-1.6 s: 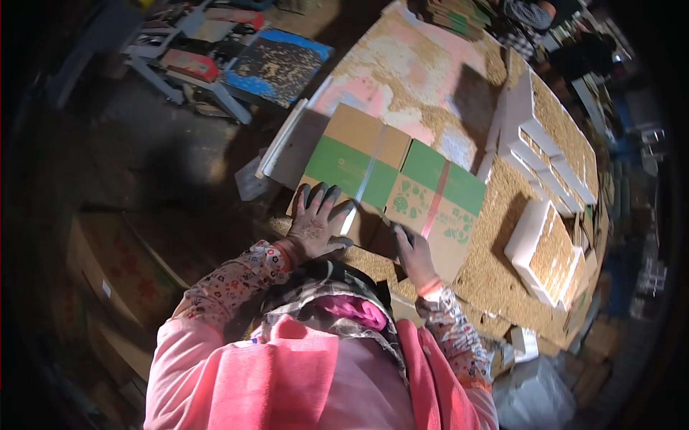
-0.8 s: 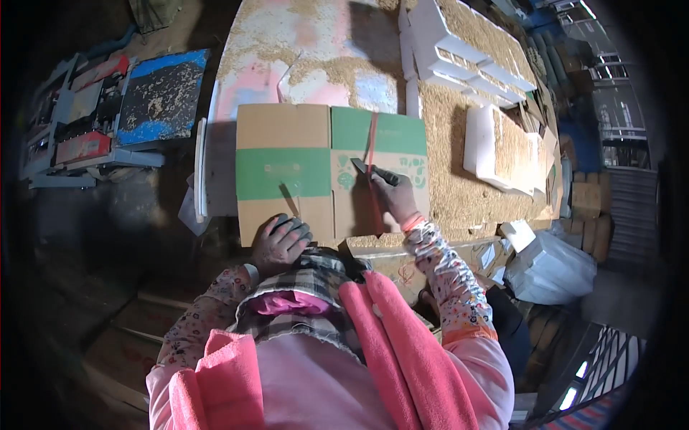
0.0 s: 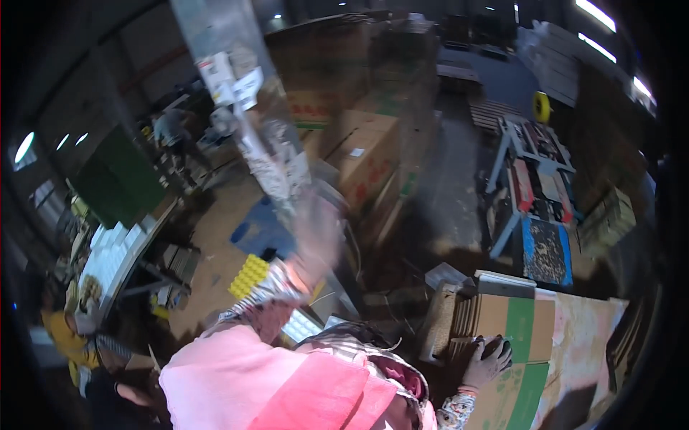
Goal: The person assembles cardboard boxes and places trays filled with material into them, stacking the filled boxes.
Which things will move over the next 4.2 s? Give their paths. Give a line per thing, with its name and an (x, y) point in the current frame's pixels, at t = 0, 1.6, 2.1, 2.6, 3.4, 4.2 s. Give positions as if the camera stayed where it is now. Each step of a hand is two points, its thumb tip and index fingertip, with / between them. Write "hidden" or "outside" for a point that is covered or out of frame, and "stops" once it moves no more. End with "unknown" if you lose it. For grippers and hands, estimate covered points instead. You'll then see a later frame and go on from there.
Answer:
green and brown cardboard box: (515, 360) (514, 350) (538, 393) (530, 375) (529, 352) (528, 375)
left hand: (328, 208)/(327, 188) (494, 272)/(514, 276) (573, 307)/(574, 308) (564, 317)/(591, 296) (570, 299)/(586, 298) (580, 320)/(579, 329)
right hand: (483, 346)/(507, 343) (463, 419)/outside outside (562, 389)/(567, 399) outside outside

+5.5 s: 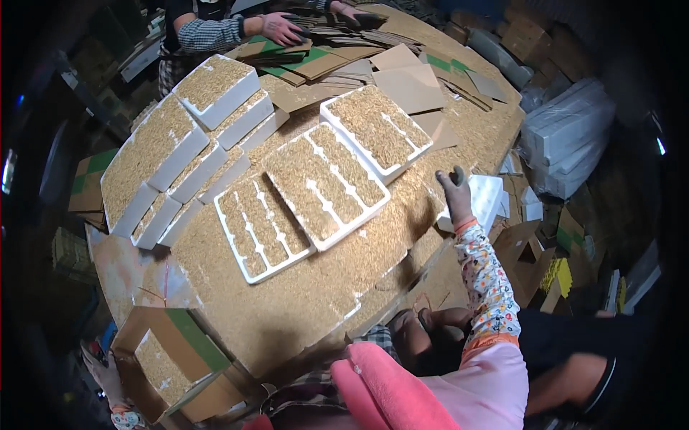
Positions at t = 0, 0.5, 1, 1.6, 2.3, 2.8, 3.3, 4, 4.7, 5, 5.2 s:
green and brown cardboard box: (172, 365) (158, 376) (158, 376) (158, 376) (158, 376) (158, 376) (158, 376) (176, 347) (116, 329) (110, 329) (110, 329)
green and brown cardboard box: (211, 384) (211, 384) (211, 384) (211, 384) (211, 384) (211, 384) (211, 384) (211, 384) (211, 384) (211, 384) (187, 374)
brown cardboard sheet: (409, 88) (391, 97) (387, 46) (180, 145) (73, 285) (102, 276) (231, 142) (219, 228) stops
brown cardboard sheet: hidden hidden hidden hidden hidden (73, 359) (64, 352) (193, 333) (131, 312) hidden hidden
left hand: (104, 354)/(81, 341) (270, 129)/(273, 94) (266, 205)/(256, 160) (260, 350)/(226, 349) (168, 406)/(145, 425) (111, 373)/(106, 362) (74, 363)/(75, 359) (174, 359)/(159, 353) (166, 386)/(149, 366) (148, 391)/(131, 381) (165, 421)/(159, 409)
right hand: (439, 174)/(452, 169) (430, 94)/(427, 93) (418, 71)/(418, 59) (183, 97)/(181, 82) (50, 309)/(38, 303) (78, 274)/(71, 257) (279, 169)/(293, 158) (214, 314)/(231, 292) (130, 301)/(139, 295) (160, 329)/(162, 301) (219, 393)/(226, 365)

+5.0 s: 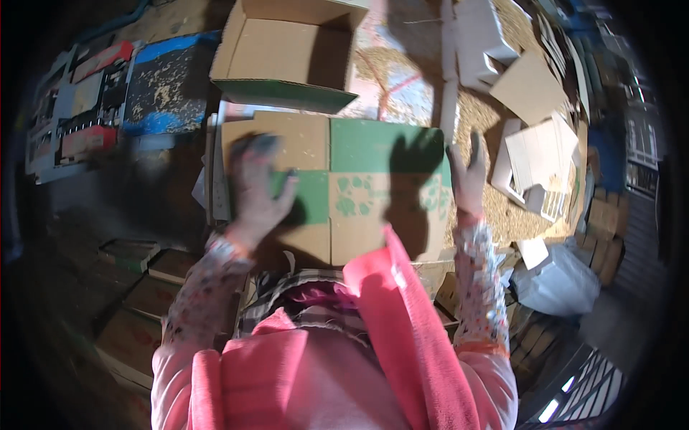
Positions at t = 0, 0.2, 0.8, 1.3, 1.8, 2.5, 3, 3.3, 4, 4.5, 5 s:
green and brown cardboard box: (332, 188) (351, 194) (460, 229) (433, 236) (416, 207) (380, 183) (413, 190) (434, 261) (396, 189) (420, 196) (413, 181)
white foam tray of husks: (492, 243) (492, 243) (492, 243) (492, 243) (492, 243) (446, 206) (513, 196) (466, 172) (366, 168) hidden hidden
brown cardboard sheet: hidden hidden hidden hidden hidden hidden hidden hidden (503, 200) (410, 171) (406, 175)
left hand: (288, 176)/(276, 142) (283, 245)/(258, 211) (408, 265)/(369, 251) (403, 223)/(355, 147) (276, 241)/(300, 217) (280, 104)/(283, 76) (356, 61)/(352, 59) (382, 67)/(398, 79) (330, 108)/(326, 82) (375, 222)/(388, 183) (367, 176)/(331, 144)
right hand: (450, 148)/(474, 134) (430, 251)/(449, 228) (511, 169)/(534, 139) (503, 193)/(512, 148) (515, 219)/(485, 186) (439, 232)/(449, 226) (540, 259)/(544, 231) (541, 209)/(518, 185) (507, 224)/(514, 220) (418, 233)/(411, 197) (453, 187)/(454, 164)

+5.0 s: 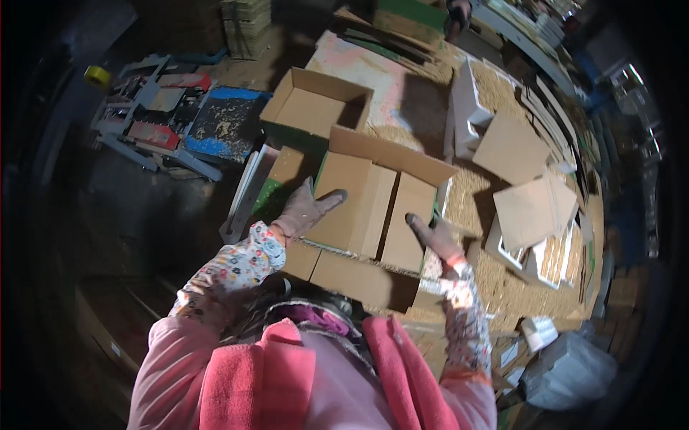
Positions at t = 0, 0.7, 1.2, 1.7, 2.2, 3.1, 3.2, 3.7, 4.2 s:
green and brown cardboard box: (377, 206) (316, 102) (322, 93) stops
green and brown cardboard box: (328, 269) (328, 269) (360, 238) (382, 189) (364, 222) (325, 184) (321, 183) (372, 193) (387, 258)
white foam tray of husks: (480, 303) (480, 303) (480, 303) (480, 303) (480, 303) (451, 280) (452, 281) (467, 243) (399, 196)
left hand: (340, 198)/(322, 181) (258, 142)/(261, 136) (250, 238)/(258, 196) (381, 304)/(364, 278) (319, 199)/(334, 188) (298, 143)/(303, 119) (290, 141)/(296, 118) (332, 129)/(333, 114) (365, 153)/(363, 138)
right hand: (420, 224)/(425, 208) (364, 127)/(368, 124) (509, 289)/(485, 266) (425, 197)/(473, 166) (434, 271)/(462, 234) (475, 303)/(468, 305) (457, 301)/(473, 300) (504, 298)/(494, 279) (447, 216)/(446, 203)

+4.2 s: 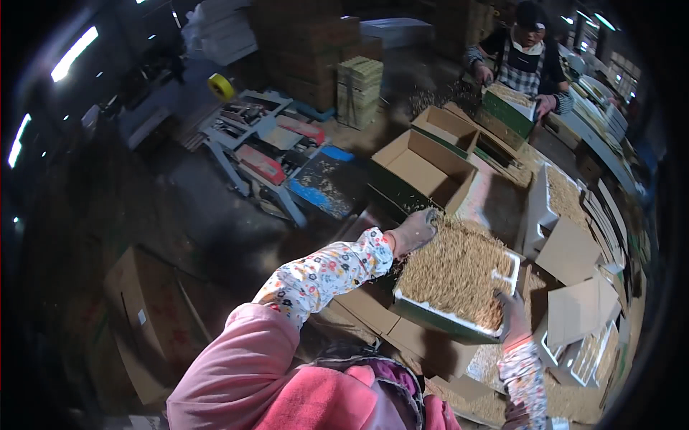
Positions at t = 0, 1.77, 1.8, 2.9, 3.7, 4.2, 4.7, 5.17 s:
green and brown cardboard box: (441, 320) (451, 276) (449, 273) (431, 160) (424, 154) (413, 147) stops
green and brown cardboard box: (393, 328) (393, 328) (393, 328) (393, 328) (393, 328) (393, 328) (445, 283) (452, 267)
left hand: (441, 224)/(442, 212) (419, 268)/(395, 252) (420, 275)/(395, 258) (374, 189)/(368, 185) (365, 203)/(363, 186) (356, 194)/(349, 190) (365, 264)/(377, 243) (443, 325)/(427, 317)
right hand: (500, 287)/(501, 277) (485, 292)/(492, 281) (477, 292)/(487, 281) (472, 194)/(457, 189) (476, 206)/(465, 199) (472, 213)/(464, 213) (552, 331)/(558, 316) (494, 251)/(526, 237)

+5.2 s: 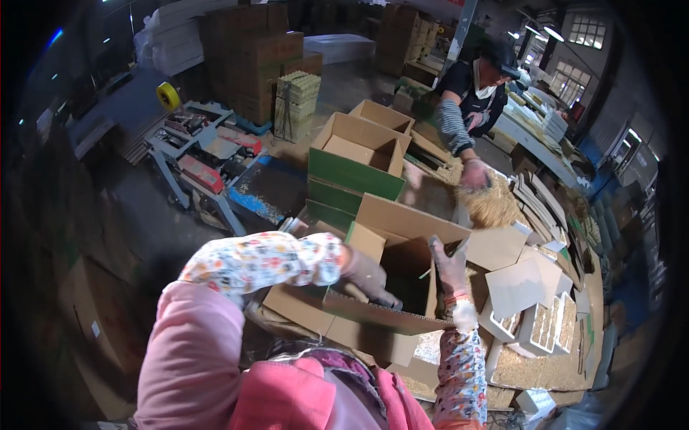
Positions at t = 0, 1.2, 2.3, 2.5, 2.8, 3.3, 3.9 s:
green and brown cardboard box: (401, 267) (364, 252) (392, 293) (394, 297) (384, 267) (397, 255) (406, 266)
white foam tray of husks: (471, 287) (471, 287) (448, 254) (415, 262) (389, 267) (391, 256) hidden
left hand: (394, 306)/(379, 303) (342, 209)/(349, 187) (391, 192)/(400, 201) (386, 214)/(390, 208) (369, 217)/(369, 203) (379, 211)/(368, 196) (403, 263)/(418, 244)
right hand: (437, 247)/(468, 234) (455, 306)/(447, 297) (495, 261)/(486, 257) (450, 261)/(447, 256) (472, 288)/(509, 281) (450, 277)/(457, 260) (435, 299)/(424, 296)

